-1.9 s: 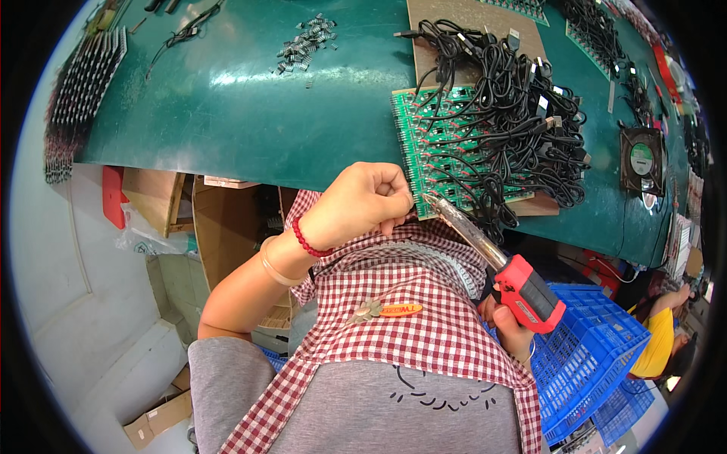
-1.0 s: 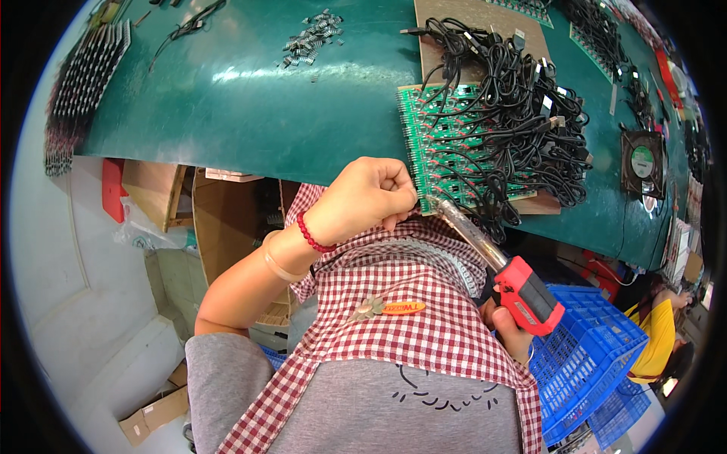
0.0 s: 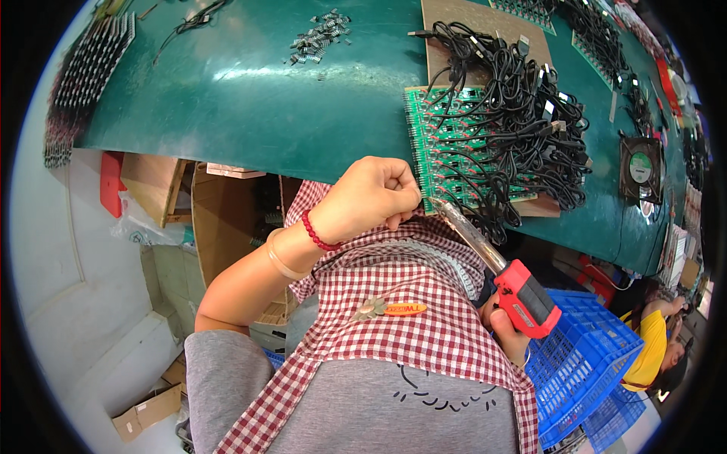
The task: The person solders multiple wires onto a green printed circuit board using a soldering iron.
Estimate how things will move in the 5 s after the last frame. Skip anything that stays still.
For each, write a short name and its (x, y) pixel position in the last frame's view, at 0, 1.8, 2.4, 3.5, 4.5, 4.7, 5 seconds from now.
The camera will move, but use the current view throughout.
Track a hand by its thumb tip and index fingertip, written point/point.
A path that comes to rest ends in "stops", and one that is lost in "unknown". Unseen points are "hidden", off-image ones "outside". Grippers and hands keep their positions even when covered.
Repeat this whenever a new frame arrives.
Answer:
red soldering gun: (517, 289) hidden (525, 249) (516, 295) stops
left hand: (416, 199)/(412, 202) (363, 123)/(357, 121) (465, 290)/(457, 273) (417, 206)/(411, 212) stops
right hand: (485, 315)/(486, 311) (671, 334)/(679, 321) (469, 290)/(490, 250) (487, 318)/(488, 309) (480, 319)/(483, 314) (486, 317)/(488, 314) (485, 317)/(486, 308)

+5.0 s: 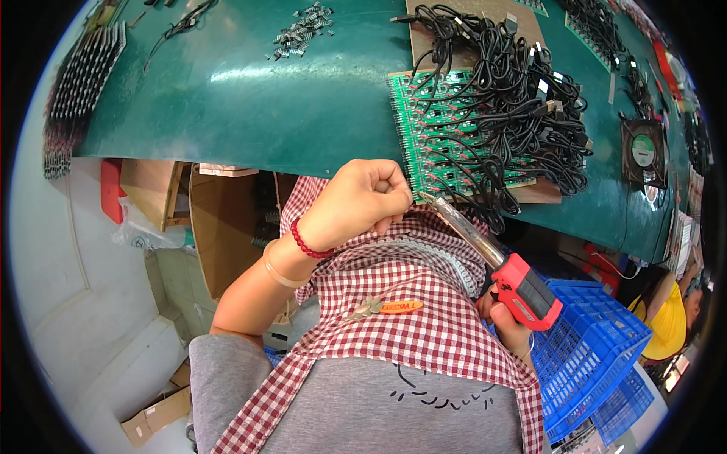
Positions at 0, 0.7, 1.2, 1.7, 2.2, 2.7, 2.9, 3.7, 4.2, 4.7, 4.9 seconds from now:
red soldering gun: (516, 281) (520, 285) (525, 287) (555, 280) (635, 108) (552, 34) (551, 35) (665, 153) (650, 185) (635, 168) (643, 155)
green circuit board with black cables: (442, 134) (442, 134) (442, 134) (442, 134) (454, 137) (453, 130) (450, 130) (463, 124) outside (180, 245) (223, 225)
left hand: (408, 196)/(402, 203) (408, 195)/(402, 202) (409, 196)/(404, 203) (405, 188)/(400, 193) (414, 83)/(407, 90) (413, 85)/(414, 87) (416, 83)/(416, 87) (440, 31)/(472, 75) unknown
right hand: (486, 309)/(488, 300) (493, 314)/(497, 282) (497, 314)/(499, 285) (529, 306)/(528, 272) (624, 139)/(589, 102) (547, 60)/(514, 44) (548, 60)/(514, 44) (663, 183)/(654, 153) (642, 209)/(635, 181) (636, 185)/(622, 150) (638, 177)/(623, 133)

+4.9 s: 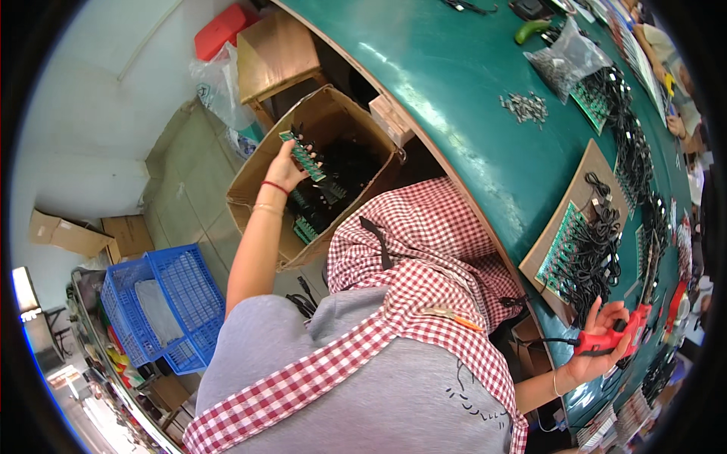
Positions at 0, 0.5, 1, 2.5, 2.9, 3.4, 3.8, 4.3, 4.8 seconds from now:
red soldering gun: (634, 326) (625, 338) (642, 324) (626, 307) (635, 307) (630, 302) (629, 355) (627, 331) (600, 287)
green circuit board with black cables: (304, 157) (299, 197) hidden hidden hidden hidden hidden hidden hidden
green circuit board with black cables: (567, 250) (567, 250) (567, 250) (546, 254) (551, 253) (549, 246) (555, 243) stops
left hand: (289, 140)/(301, 138) (301, 180)/(308, 185) (558, 232)/(566, 192) (539, 230)/(546, 189) (538, 225)/(543, 188) (537, 220)/(539, 184) (529, 125)/(530, 116) (563, 218)/(557, 220) (560, 278)/(555, 277)
right hand: (624, 337)/(630, 308) (615, 352)/(623, 324) (630, 341)/(632, 319) (622, 317)/(619, 301) (631, 314)/(628, 297) (627, 314)/(623, 299) (622, 364)/(624, 349) (601, 335)/(609, 319) (557, 289)/(579, 272)

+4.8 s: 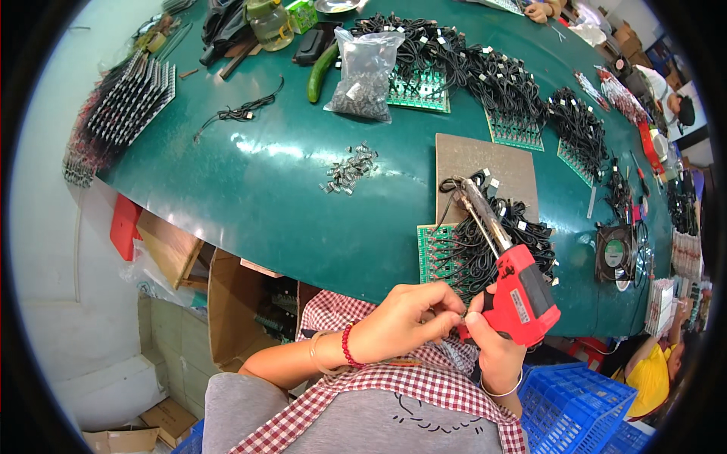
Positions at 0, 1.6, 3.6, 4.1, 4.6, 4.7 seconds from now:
red soldering gun: (520, 286) (505, 306) (505, 311) (513, 310) (532, 311) (537, 309)
left hand: (459, 315)/(456, 315) (416, 236)/(410, 242) (415, 236)/(412, 242) (411, 237)/(405, 242) (375, 164)/(370, 161) (377, 170)/(373, 169)
right hand: (468, 320)/(488, 288) (481, 329)/(482, 314) (479, 335)/(482, 320) (488, 331)/(489, 314) (505, 328)/(505, 310) (510, 328)/(510, 308)

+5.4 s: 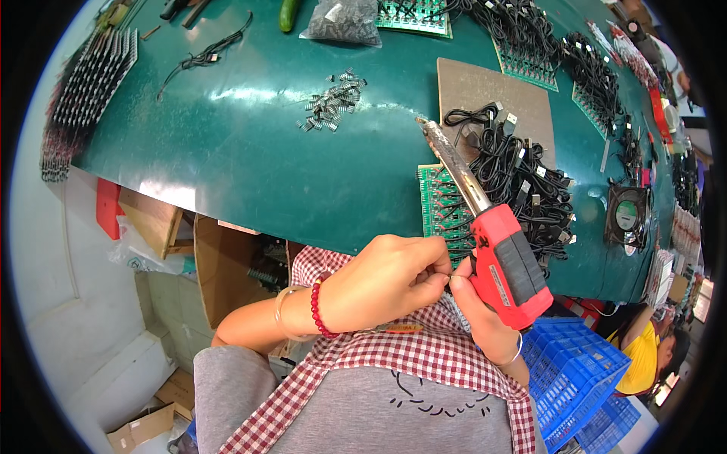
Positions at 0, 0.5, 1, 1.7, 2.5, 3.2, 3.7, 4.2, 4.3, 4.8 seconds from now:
red soldering gun: (501, 252) (532, 276) (512, 280) (511, 281) (507, 284) (540, 280) (547, 279) (536, 260) (532, 256) (510, 264)
left hand: (441, 277)/(438, 272) (414, 185)/(409, 193) (415, 186)/(411, 190) (414, 188)/(410, 190) (415, 188)/(410, 190) (342, 120)/(334, 117) (336, 128)/(332, 126) (447, 253)/(453, 252) (455, 269)/(458, 266) (458, 289)/(457, 283)
right hand: (455, 280)/(464, 268) (495, 298)/(507, 269) (480, 305)/(485, 291) (480, 303)/(483, 292) (479, 304)/(476, 306) (504, 296)/(511, 274) (509, 295)/(518, 269) (475, 291)/(499, 249) (467, 291)/(495, 244) (463, 288)/(487, 259)

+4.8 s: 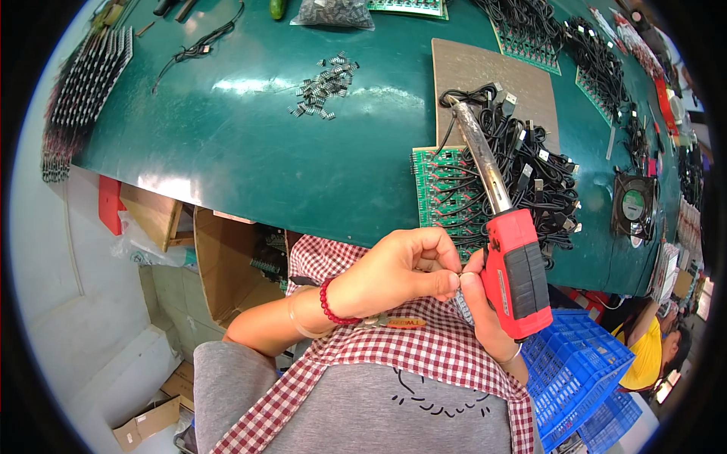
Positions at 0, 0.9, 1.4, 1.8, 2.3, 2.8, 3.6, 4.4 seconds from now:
red soldering gun: (512, 253) (533, 274) (513, 275) (508, 277) (511, 274) (524, 282) (546, 281) (512, 244)
left hand: (457, 279)/(456, 272) (411, 184)/(407, 191) stops
right hand: (463, 278)/(488, 247) (502, 300)/(507, 268) (483, 301)/(490, 276) (482, 299)/(478, 305) (483, 302)/(487, 279) (488, 306)/(487, 293) (511, 308)/(516, 275) (458, 279)/(469, 268)

